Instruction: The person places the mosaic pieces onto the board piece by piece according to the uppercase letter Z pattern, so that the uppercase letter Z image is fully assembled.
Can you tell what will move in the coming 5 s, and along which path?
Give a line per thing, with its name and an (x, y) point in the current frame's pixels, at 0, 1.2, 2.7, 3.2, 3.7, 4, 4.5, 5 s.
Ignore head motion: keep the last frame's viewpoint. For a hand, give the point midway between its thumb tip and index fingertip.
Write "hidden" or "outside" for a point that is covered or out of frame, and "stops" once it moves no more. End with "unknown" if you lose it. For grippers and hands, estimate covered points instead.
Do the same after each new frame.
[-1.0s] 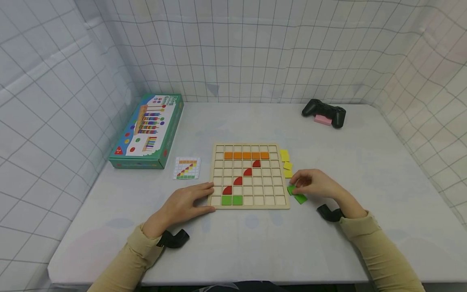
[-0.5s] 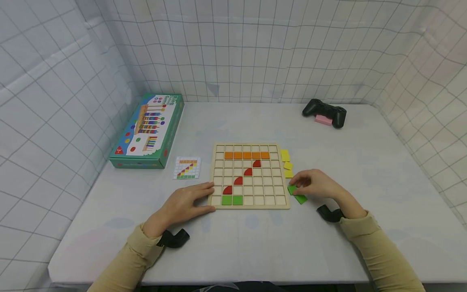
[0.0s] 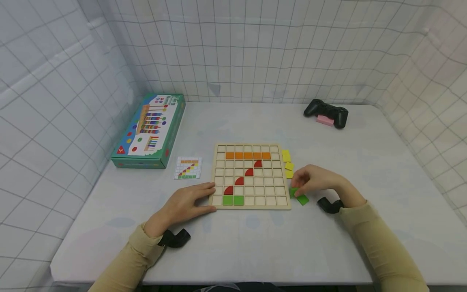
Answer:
green square tile: (294, 192) (250, 200) stops
right hand: (285, 191) (242, 196) (297, 185) (296, 190) (294, 192) (295, 193) (295, 197) (289, 201)

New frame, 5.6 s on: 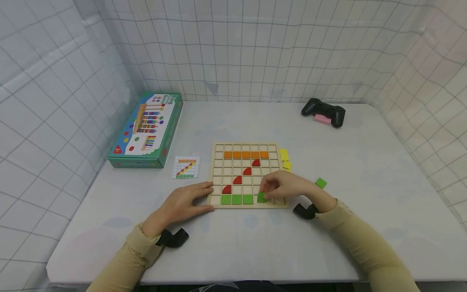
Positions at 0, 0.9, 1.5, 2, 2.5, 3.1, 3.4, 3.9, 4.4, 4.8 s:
green square tile: (321, 183) (321, 183) (321, 183) (321, 183) (321, 183) (321, 183) (321, 183) (321, 183) (318, 185) (306, 186)
right hand: (256, 196) (266, 197) (298, 179) (314, 171) (319, 173) (318, 177) (317, 179) (315, 181) (311, 185) (300, 186)

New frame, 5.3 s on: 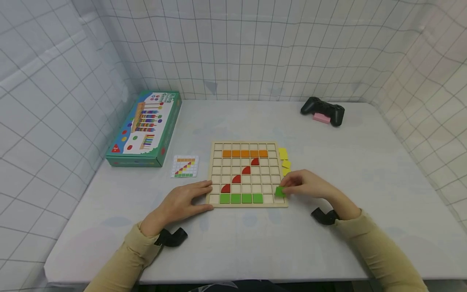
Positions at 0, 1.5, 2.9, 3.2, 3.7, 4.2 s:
green square tile: (280, 191) (268, 199) stops
right hand: (274, 190) (270, 164) (275, 153) (275, 154) stops

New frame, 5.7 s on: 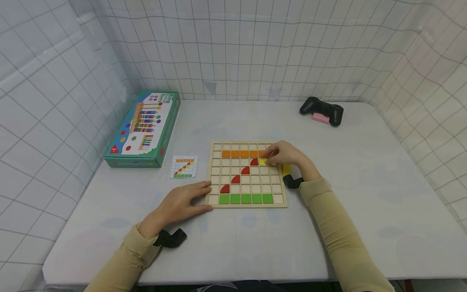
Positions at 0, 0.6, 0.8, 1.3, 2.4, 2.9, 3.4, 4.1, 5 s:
yellow square tile: (282, 151) (282, 151) (282, 151) (282, 151) (284, 153) (275, 153) (256, 162) (254, 170) (255, 170)
right hand: (257, 159) (272, 143) (274, 143) (275, 147) (277, 153) (269, 151) (251, 158) (248, 167) (275, 158)

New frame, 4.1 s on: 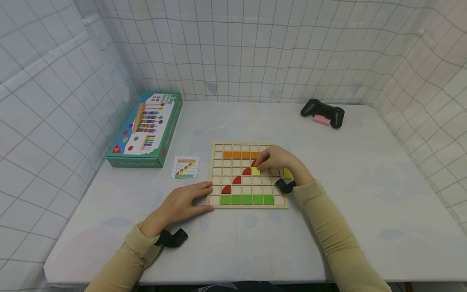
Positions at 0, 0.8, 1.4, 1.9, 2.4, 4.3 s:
yellow square tile: (287, 167) (287, 167) (287, 167) (287, 167) (288, 167) (246, 180)
right hand: (249, 168) (276, 159) (281, 162) (280, 165) (280, 167) (240, 177)

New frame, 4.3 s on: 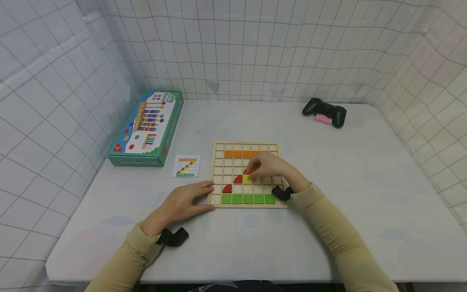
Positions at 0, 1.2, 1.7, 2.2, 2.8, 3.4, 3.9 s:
yellow square tile: (289, 174) (289, 174) (289, 174) (289, 174) (289, 174) (290, 172) (267, 175)
right hand: (241, 177) (276, 159) (281, 163) (282, 168) (281, 172) (281, 172) (261, 170)

